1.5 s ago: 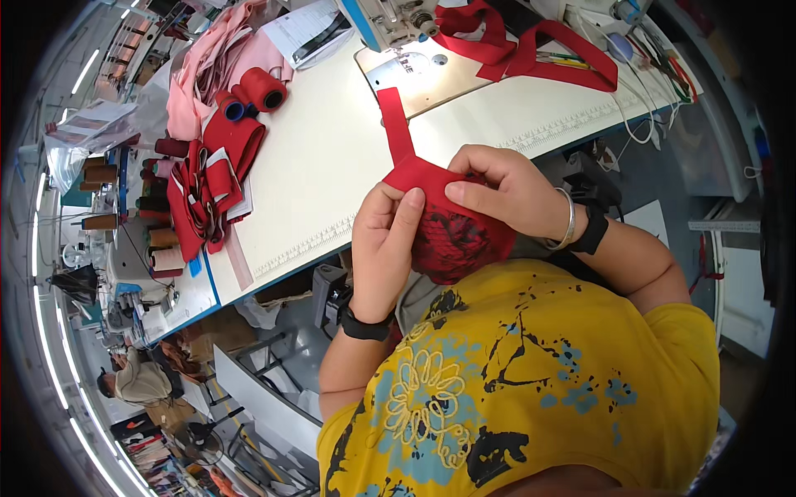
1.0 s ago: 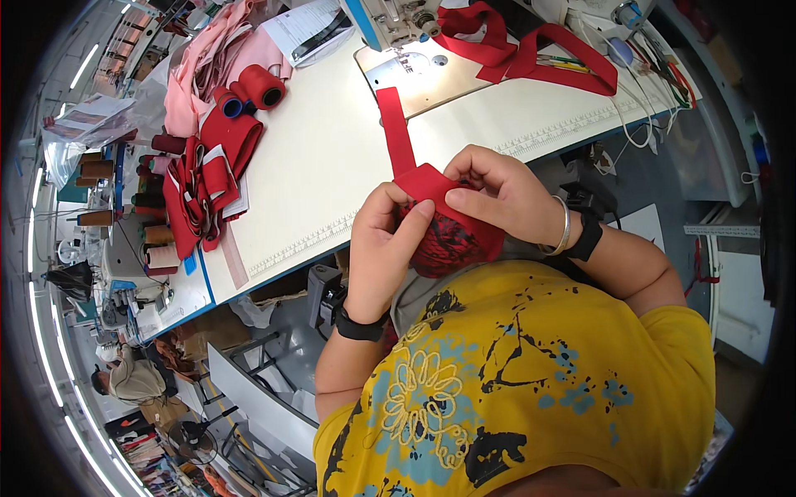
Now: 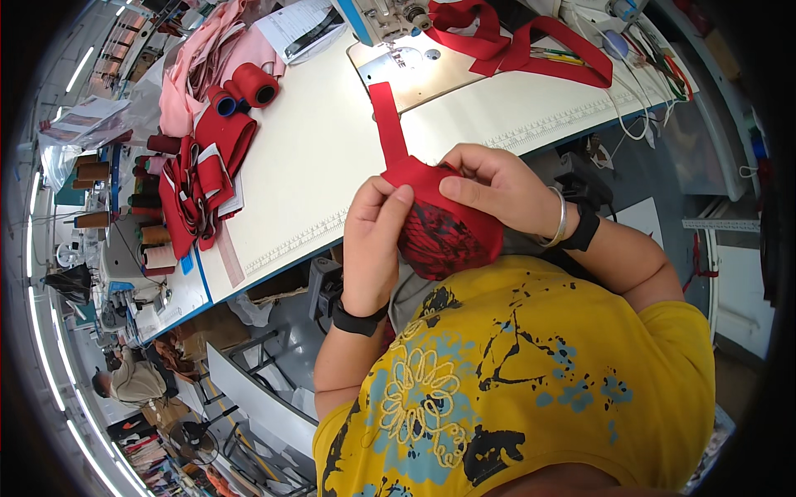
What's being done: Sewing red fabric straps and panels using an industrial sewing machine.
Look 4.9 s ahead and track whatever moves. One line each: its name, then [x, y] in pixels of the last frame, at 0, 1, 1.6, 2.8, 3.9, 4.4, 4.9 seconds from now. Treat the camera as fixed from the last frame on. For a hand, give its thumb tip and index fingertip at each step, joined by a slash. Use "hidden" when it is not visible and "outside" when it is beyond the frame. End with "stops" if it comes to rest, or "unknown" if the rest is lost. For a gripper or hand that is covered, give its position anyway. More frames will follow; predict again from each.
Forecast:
red lace bra cup with attached strap: [444, 224] [404, 214] [400, 218] [445, 228] [451, 230] [448, 228] [371, 254]
left hand: [403, 187]/[407, 192] [316, 196]/[341, 168] [323, 213]/[337, 183] [418, 213]/[420, 207] [426, 219]/[429, 220] [429, 219]/[427, 213] [347, 258]/[349, 245]
right hand: [442, 190]/[444, 186] [464, 210]/[462, 201] [467, 204]/[465, 193] [444, 192]/[439, 186] [445, 211]/[453, 200] [441, 215]/[447, 201] [464, 90]/[427, 76]

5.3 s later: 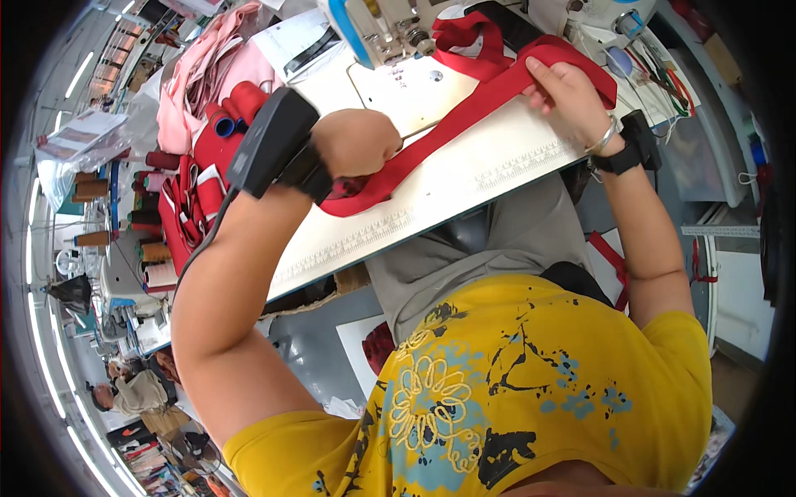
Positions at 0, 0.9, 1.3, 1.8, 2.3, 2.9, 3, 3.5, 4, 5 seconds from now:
red lace bra cup with attached strap: [352, 193] [362, 133] [365, 109] [368, 108] [366, 103] [362, 101] [360, 100] [337, 93] stops
left hand: [370, 161]/[366, 159] [393, 140]/[396, 124] [402, 146]/[403, 129] [402, 150]/[413, 126] [403, 141]/[412, 120] [403, 144]/[411, 125] [402, 138]/[409, 119] [401, 121]/[402, 105] [399, 117]/[402, 100] [399, 118]/[404, 98]
right hand: [526, 62]/[529, 89] [443, 153]/[424, 143] [446, 134]/[423, 123] [445, 136]/[425, 124] [444, 130]/[426, 121] [442, 125]/[423, 117] [440, 119]/[424, 113] [434, 108]/[436, 102] [430, 103]/[441, 99] [436, 107]/[444, 102]

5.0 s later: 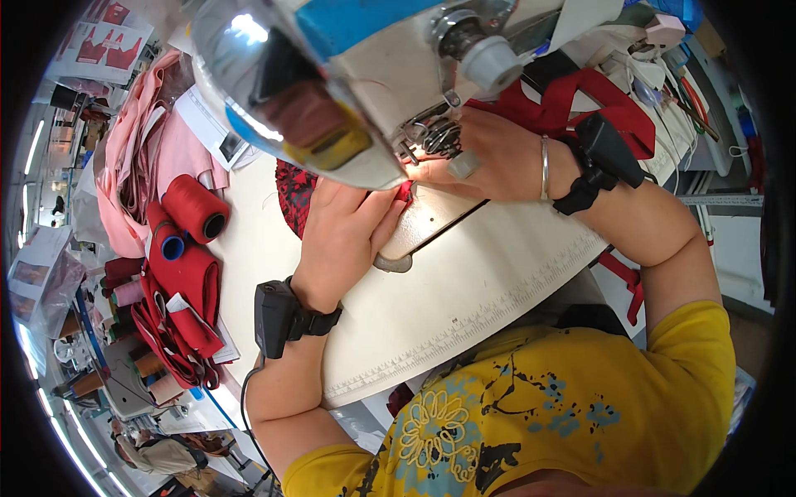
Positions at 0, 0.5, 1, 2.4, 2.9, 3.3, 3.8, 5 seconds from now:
red lace bra cup with attached strap: [298, 194] [299, 190] [299, 190] [300, 187] [378, 293] [455, 322] [483, 369] [486, 415]
left hand: [394, 207]/[397, 180] [398, 203]/[397, 179] [396, 202]/[396, 179] [391, 198]/[393, 177] [428, 314]/[430, 297] [453, 337]/[453, 271] [472, 379]/[483, 356] [463, 406]/[469, 369]
right hand: [440, 183]/[450, 176] [425, 172]/[443, 154] [424, 145]/[438, 141] [424, 158]/[442, 147] [501, 251]/[492, 240] [520, 309]/[502, 312] [568, 315]/[532, 310] [599, 128]/[590, 107]

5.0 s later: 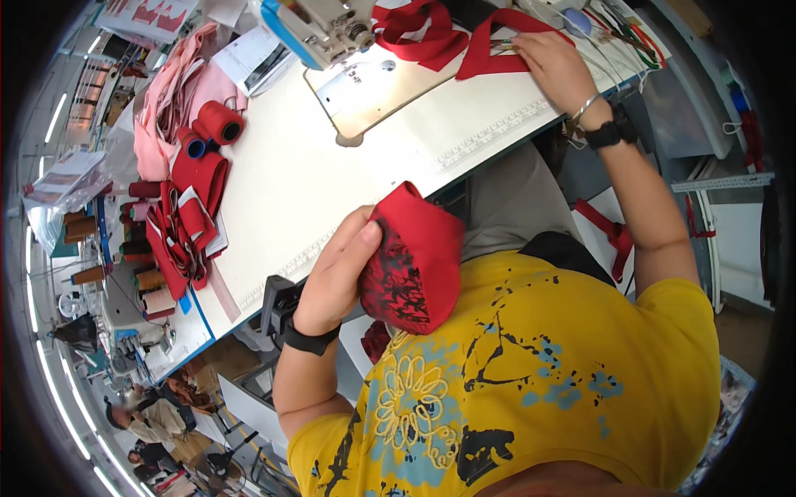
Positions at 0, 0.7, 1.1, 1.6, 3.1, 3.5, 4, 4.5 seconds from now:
red lace bra cup with attached strap: [410, 261] [375, 251] [395, 239] [400, 245] [392, 227] [399, 190] [486, 97] [444, 156]
long red fabric strap: [500, 58] [500, 58] [492, 98] [516, 106] [426, 134] [496, 161] [546, 53] [438, 54]
yellow-green thread snips: [507, 47] [511, 44] [507, 67] [523, 75] outside hidden [616, 66] [527, 46]
white cord: [616, 72] [616, 72] [616, 72] [616, 72] [546, 59] [633, 52] [602, 56] [602, 56]
left hand: [379, 227]/[395, 211] [343, 204]/[368, 208] [353, 203]/[382, 192] [359, 222]/[370, 215] [384, 162]/[396, 174] [394, 105]/[418, 121] [446, 8]/outside [404, 61]/[424, 49]
right hand: [527, 54]/[517, 39] [533, 43]/[525, 34] [497, 68]/[497, 49] [510, 88]/[510, 61] outside unknown

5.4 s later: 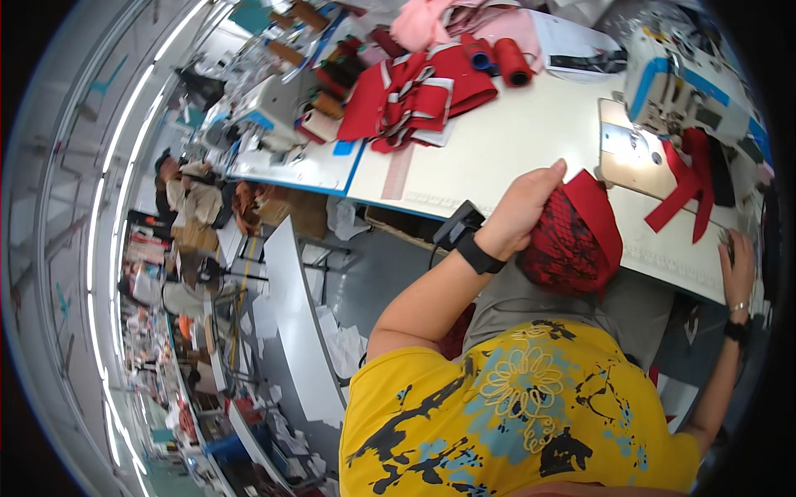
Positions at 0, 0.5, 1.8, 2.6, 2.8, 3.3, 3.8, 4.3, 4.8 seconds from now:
red lace bra cup with attached strap: [575, 239] [594, 290] [591, 289] [587, 315] [583, 296] [594, 301] [594, 310] [594, 310] [596, 317]
left hand: [555, 161]/[570, 184] [618, 233]/[591, 250] [585, 250]/[595, 234] [603, 273]/[611, 268] [591, 246]/[599, 265] [594, 243]/[598, 250] [583, 243]/[587, 260] [586, 260]/[589, 260] [592, 284]/[599, 279]
right hand: [730, 247]/[734, 231] [629, 284]/[622, 247] [618, 262]/[604, 270] [683, 252]/[648, 202] [625, 273]/[610, 265] [603, 285]/[590, 274] [604, 304]/[588, 281] [607, 302]/[592, 278] [600, 304]/[587, 283]

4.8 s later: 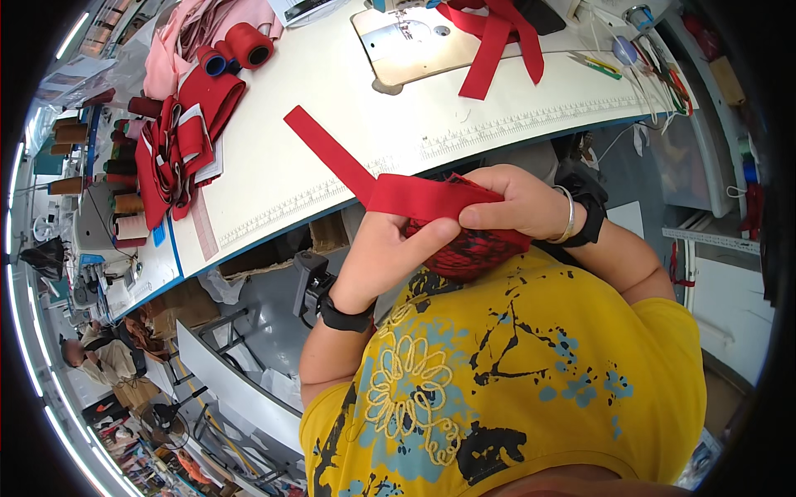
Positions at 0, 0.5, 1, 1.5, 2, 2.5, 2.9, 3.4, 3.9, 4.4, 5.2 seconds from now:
red lace bra cup with attached strap: [470, 236] [459, 242] [437, 206] [447, 210] [452, 232] [450, 231] [448, 230] [471, 235] [487, 237] [476, 233] [474, 238]
left hand: [437, 207]/[445, 193] [404, 197]/[444, 187] [409, 185]/[412, 152] [440, 202]/[441, 167] [417, 196]/[430, 176] [418, 206]/[435, 171] [376, 172]/[416, 162] [413, 192]/[432, 172] [443, 219]/[455, 189] [447, 221]/[444, 182] [432, 221]/[440, 192]
right hand: [463, 220]/[436, 207] [482, 239]/[448, 217] [466, 194]/[471, 162] [471, 173]/[471, 162] [474, 206]/[462, 194] [483, 213]/[475, 203] [492, 209]/[481, 201] [448, 209]/[471, 204] [459, 204]/[459, 209] [456, 194]/[464, 205] [456, 210]/[466, 211]

